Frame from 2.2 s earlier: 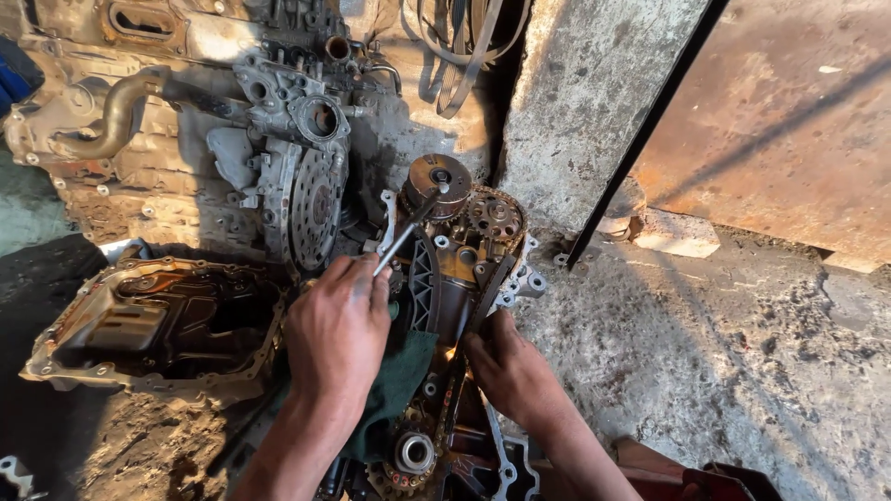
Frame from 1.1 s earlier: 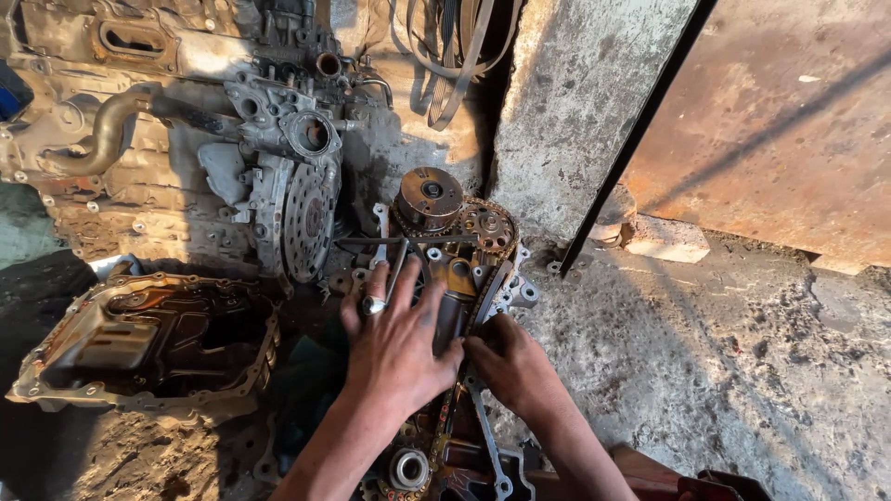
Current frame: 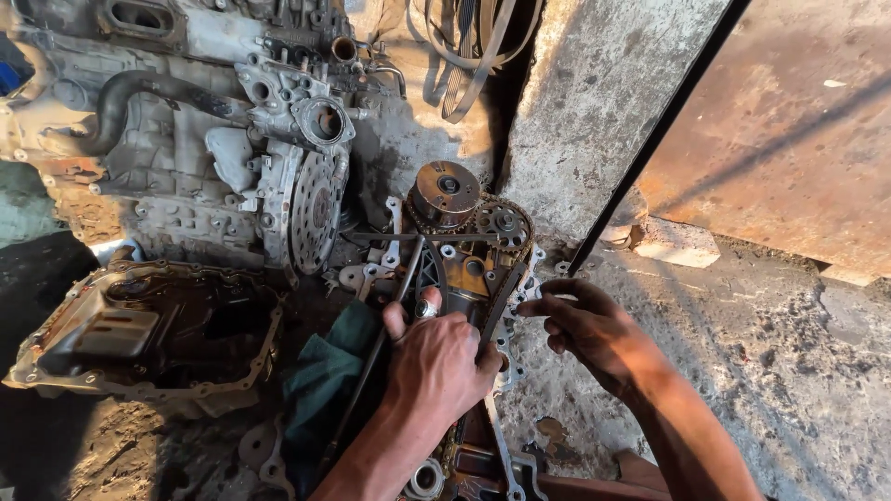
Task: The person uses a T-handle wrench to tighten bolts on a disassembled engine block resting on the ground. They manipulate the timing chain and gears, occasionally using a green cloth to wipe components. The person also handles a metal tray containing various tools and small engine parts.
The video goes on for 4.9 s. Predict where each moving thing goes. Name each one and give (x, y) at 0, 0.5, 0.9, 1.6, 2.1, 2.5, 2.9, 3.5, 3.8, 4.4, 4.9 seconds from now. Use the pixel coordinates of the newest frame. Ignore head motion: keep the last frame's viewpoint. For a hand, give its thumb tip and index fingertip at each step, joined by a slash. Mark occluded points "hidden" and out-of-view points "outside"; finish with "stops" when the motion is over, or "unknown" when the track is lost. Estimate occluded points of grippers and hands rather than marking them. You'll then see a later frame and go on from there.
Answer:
small metal bolt: hidden hidden hidden hidden hidden hidden hidden (504, 263) (506, 267) (507, 263) (508, 298)
left hand: (499, 351)/(464, 360) (502, 354)/(468, 358) (500, 350)/(468, 342) (500, 355)/(465, 351) (500, 356)/(466, 359) (502, 359)/(464, 356) (500, 361)/(464, 351) (482, 350)/(463, 361) (482, 352)/(459, 366) (484, 355)/(458, 360) (482, 357)/(458, 351)
right hand: (550, 297)/(535, 294) (508, 272)/(495, 264) (499, 272)/(493, 267) (486, 269)/(496, 279) (493, 274)/(486, 264) (490, 275)/(496, 268) (486, 280)/(488, 265) (484, 278)/(494, 273) stops

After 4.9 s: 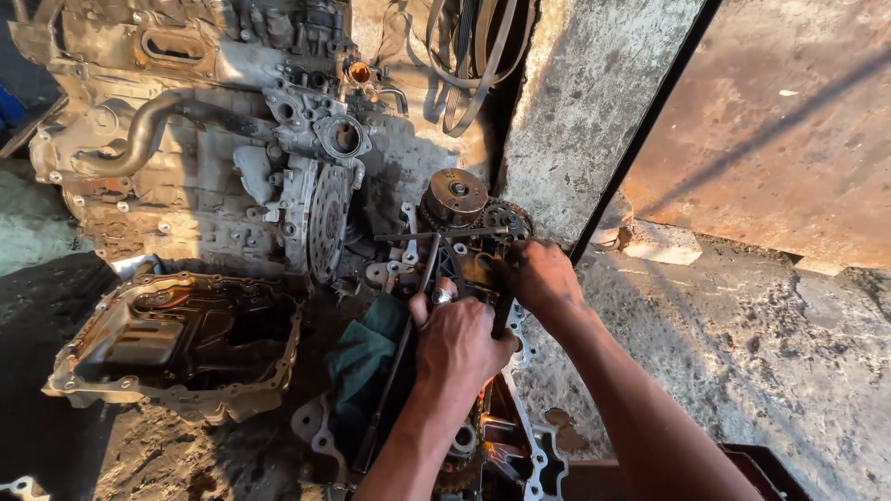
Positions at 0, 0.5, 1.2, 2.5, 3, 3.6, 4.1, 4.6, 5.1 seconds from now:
small metal bolt: (522, 286) (530, 323) hidden (478, 366) (473, 369) hidden hidden hidden (492, 376)
left hand: (504, 337)/(481, 334) (498, 400)/(495, 319) (500, 423)/(410, 307) (479, 407)/(416, 327) (489, 407)/(416, 330) (483, 406)/(418, 333) (485, 411)/(418, 333) (483, 406)/(421, 334) (477, 412)/(420, 336)
right hand: (495, 272)/(501, 270) (547, 340)/(539, 318) (493, 373)/(488, 364) (464, 378)/(460, 371) (456, 374)/(472, 378) (455, 379)/(464, 385) (466, 383)/(456, 369) (458, 375)/(477, 385) (457, 383)/(476, 383)

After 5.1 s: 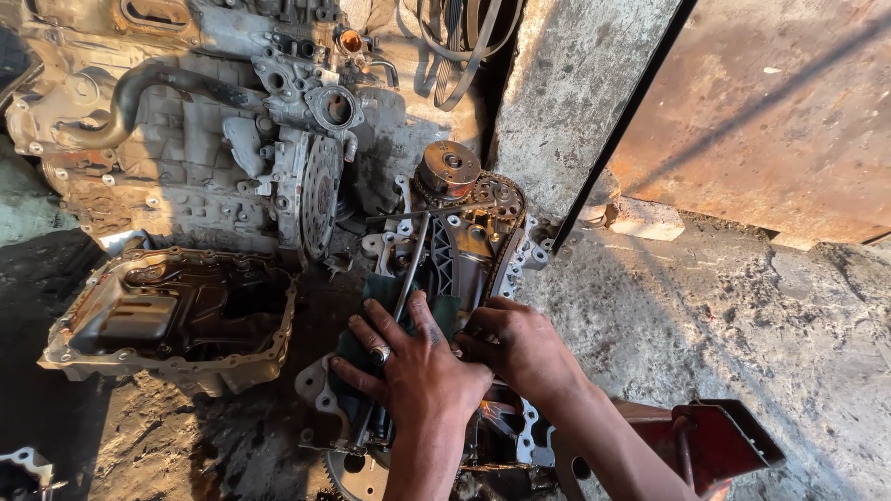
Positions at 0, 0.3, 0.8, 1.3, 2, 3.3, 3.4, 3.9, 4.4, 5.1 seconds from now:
T-handle wrench: (397, 317) (397, 317) (397, 317) (397, 317) (397, 317) (566, 78) (571, 83) (579, 101) (577, 121) (575, 120)
left hand: (475, 372)/(420, 302) (481, 368)/(418, 302) (474, 373)/(420, 304) (474, 378)/(418, 301) (486, 358)/(420, 293) (569, 107)/(576, 96) (576, 111)/(583, 98) (586, 123)/(592, 115) (599, 126)/(599, 107) (597, 131)/(592, 102)
right hand: (456, 344)/(475, 345) (458, 347)/(472, 345) (462, 347)/(459, 327) (462, 349)/(465, 333) (475, 343)/(471, 333) (535, 190)/(539, 164) (533, 189)/(534, 166) (532, 196)/(530, 187) (531, 192)/(537, 186) (536, 194)/(542, 199)

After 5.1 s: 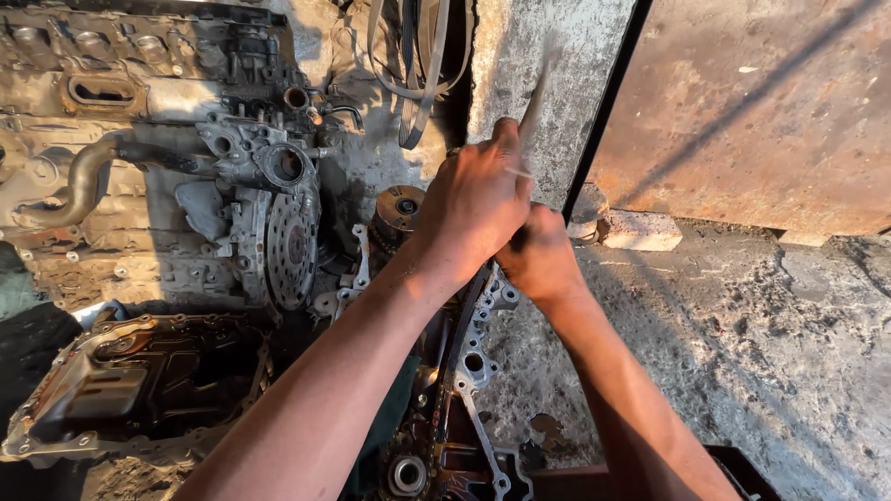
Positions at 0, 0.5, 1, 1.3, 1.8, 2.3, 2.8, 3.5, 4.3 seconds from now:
T-handle wrench: (515, 160) (521, 140) (514, 161) (515, 150) (524, 144) (515, 163) (520, 172) (519, 178) (523, 183)
left hand: (525, 177)/(517, 147) (517, 164)/(522, 152) (517, 161)/(518, 156) (505, 182)/(521, 175) (509, 206)/(509, 204) (477, 253)/(484, 247) (479, 271)/(478, 237) (476, 267)/(471, 248) (473, 266)/(475, 243)
right hand: (488, 238)/(497, 242) (500, 230)/(497, 231) (525, 206)/(550, 170) (516, 133)/(521, 85) (506, 93)/(545, 102) (526, 70)/(546, 79) (504, 123)/(542, 109) (526, 120)/(541, 101) (528, 120)/(553, 82)

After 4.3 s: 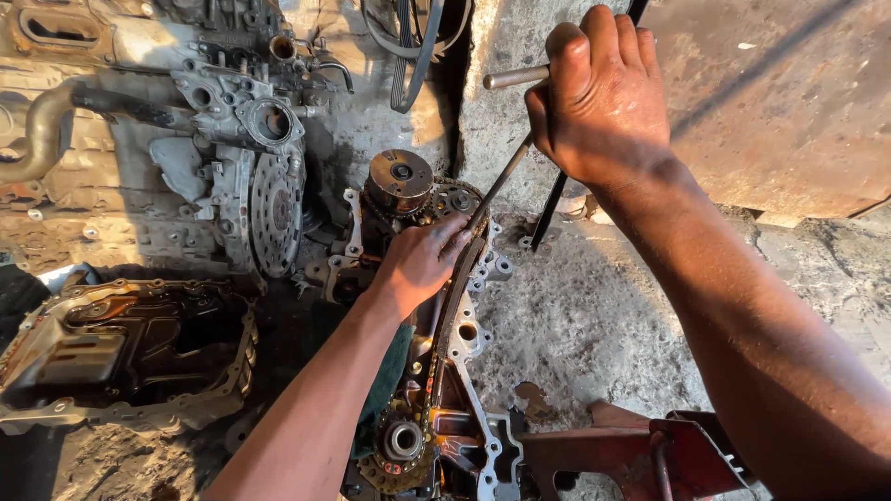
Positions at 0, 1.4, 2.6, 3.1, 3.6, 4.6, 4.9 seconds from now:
T-handle wrench: (523, 150) (482, 236) (514, 291) (540, 278) (471, 313) (444, 262) (456, 257)
left hand: (466, 235)/(468, 212) (427, 355)/(428, 308) (483, 307)/(502, 286) (522, 331)/(528, 289) (494, 332)/(495, 302) (471, 331)/(475, 314) (465, 328)/(468, 328)
right hand: (535, 83)/(565, 41) (434, 155)/(518, 129) (544, 222)/(514, 136) (497, 198)/(506, 221) (419, 302)/(458, 249) (439, 262)/(448, 187) (501, 140)/(479, 192)

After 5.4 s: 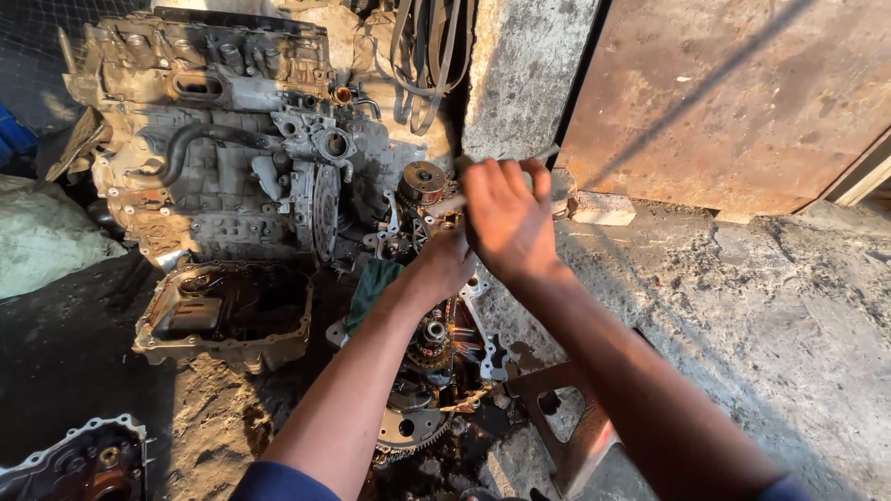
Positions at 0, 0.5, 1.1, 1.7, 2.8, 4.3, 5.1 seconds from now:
T-handle wrench: (466, 223) (464, 198) (459, 224) (479, 217) (496, 191) (495, 184) (481, 225)
green cloth: (372, 288) (372, 288) (372, 288) (372, 288) (372, 288) (372, 288) (397, 288)
left hand: (484, 252)/(482, 247) (468, 239)/(460, 234) (472, 242)/(461, 223) (474, 250)/(468, 230) (489, 164)/(476, 171) (494, 155)/(486, 176) (394, 315)/(398, 298)
right hand: (478, 198)/(469, 177) (496, 157)/(479, 165) (465, 184)/(452, 165) (469, 191)/(502, 163) (518, 201)/(528, 167) (523, 204)/(534, 167) (489, 183)/(530, 160)

